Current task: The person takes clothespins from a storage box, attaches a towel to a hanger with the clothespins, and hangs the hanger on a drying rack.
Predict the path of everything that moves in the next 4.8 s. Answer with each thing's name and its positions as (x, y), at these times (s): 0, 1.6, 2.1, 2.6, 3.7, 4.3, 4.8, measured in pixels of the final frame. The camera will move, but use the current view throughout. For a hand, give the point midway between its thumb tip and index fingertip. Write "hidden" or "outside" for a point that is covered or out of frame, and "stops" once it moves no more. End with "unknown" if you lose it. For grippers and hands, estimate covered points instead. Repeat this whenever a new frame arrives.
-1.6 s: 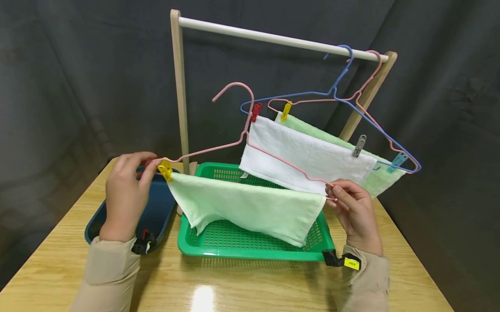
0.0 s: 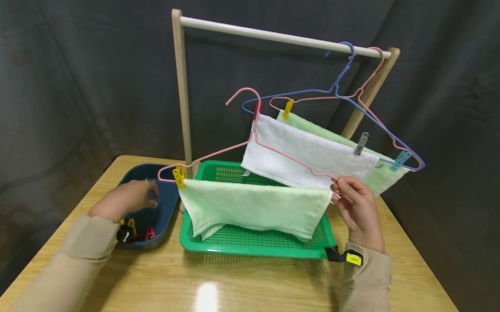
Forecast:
yellow clothespin: (179, 178) (181, 183) (180, 186) (181, 186) (181, 188) (182, 188) (185, 194)
yellow clothespin: (131, 226) hidden hidden hidden (159, 163) (179, 165) (192, 170)
left hand: (156, 205) (137, 222) unknown

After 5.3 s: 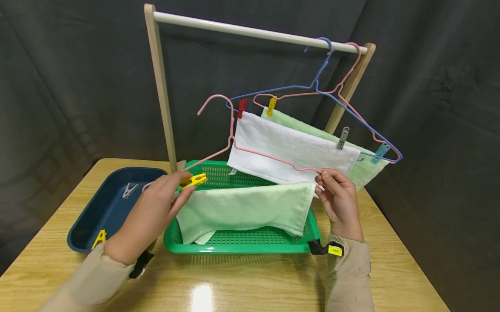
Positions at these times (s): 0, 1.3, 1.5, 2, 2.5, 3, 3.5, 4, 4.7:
pink wire hanger: (231, 140) (222, 131) (219, 133) (215, 136) (215, 139) stops
light green towel: (242, 211) (238, 204) (237, 204) (237, 206) (237, 208) (237, 209) (239, 211) (246, 216) (209, 202)
yellow clothespin: hidden (146, 167) (145, 174) (146, 180) (147, 184) stops
yellow clothespin: (195, 181) (189, 169) (198, 173) (218, 182) (239, 180) (254, 179) (266, 176) (279, 179) (289, 185)
left hand: (192, 185) (188, 172) (196, 177) (218, 183) (240, 183) (256, 178) (268, 177) (281, 182) (293, 186)
right hand: (327, 172) (318, 179) stops

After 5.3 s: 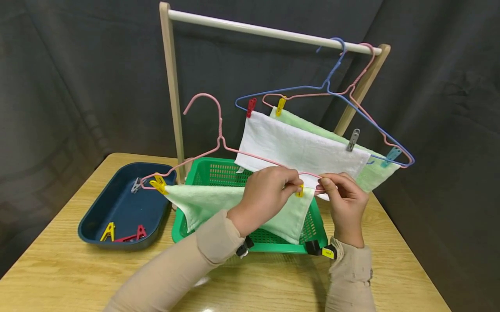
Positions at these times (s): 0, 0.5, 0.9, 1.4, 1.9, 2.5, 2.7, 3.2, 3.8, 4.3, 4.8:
pink wire hanger: (221, 141) (221, 142) (222, 142) (222, 141) (223, 141) (223, 142) (223, 141) (223, 142) (225, 140) (235, 137) (246, 139)
light green towel: (219, 201) (219, 200) (220, 200) (220, 199) (251, 212) (241, 208) (242, 207) (242, 210) (243, 209) (243, 207) (245, 203)
yellow clothespin: (300, 189) (298, 187) (298, 185) (298, 185) (298, 185) (298, 186) (299, 185) (298, 185) (299, 184) (303, 182) (307, 179)
left hand: (306, 189) (304, 190) (302, 189) (298, 185) (265, 179) (197, 165) (184, 160) (176, 168) (177, 174) (180, 169) (184, 168)

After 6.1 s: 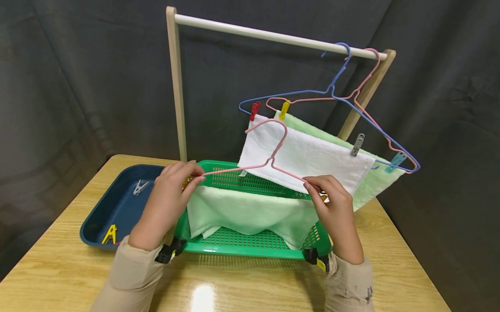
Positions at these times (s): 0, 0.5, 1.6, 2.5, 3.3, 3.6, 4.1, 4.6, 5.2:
pink wire hanger: (271, 160) (271, 159) (282, 153) (281, 154) (296, 137) (301, 125) (306, 102) (306, 86) (303, 68)
light green towel: (252, 213) (254, 214) (259, 210) (259, 210) (272, 199) (278, 190) (278, 177) (282, 166) (279, 156)
yellow clothespin: (187, 182) (191, 186) (198, 177) (199, 177) (215, 156) (222, 143) (221, 125) (226, 109) (220, 93)
yellow clothespin: (323, 197) (328, 199) (338, 199) (338, 200) hidden hidden hidden hidden hidden
left hand: (205, 180) (193, 176) (194, 183) (200, 189) stops
right hand: (309, 184) (312, 183) (321, 180) (322, 181) (336, 170) (342, 159) (347, 140) (349, 123) (343, 107)

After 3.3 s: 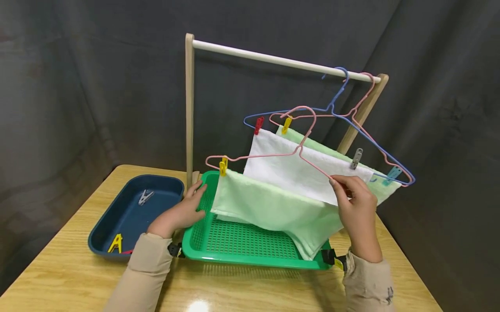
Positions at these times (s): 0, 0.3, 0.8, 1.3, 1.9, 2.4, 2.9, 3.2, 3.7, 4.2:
pink wire hanger: (299, 149) (304, 138) (309, 118) (309, 103) (307, 87) (300, 92) (296, 96) (294, 100) (290, 103) (290, 103)
light green towel: (277, 207) (282, 199) (282, 187) (287, 176) (283, 167) (281, 167) (278, 170) (277, 172) stops
yellow clothespin: (223, 166) (230, 154) (230, 137) (235, 122) (230, 108) (232, 112) (230, 117) stops
right hand: (337, 180) (343, 170) (346, 152) (349, 137) (343, 123) (336, 125) (331, 129) (329, 130) (323, 133) (324, 134)

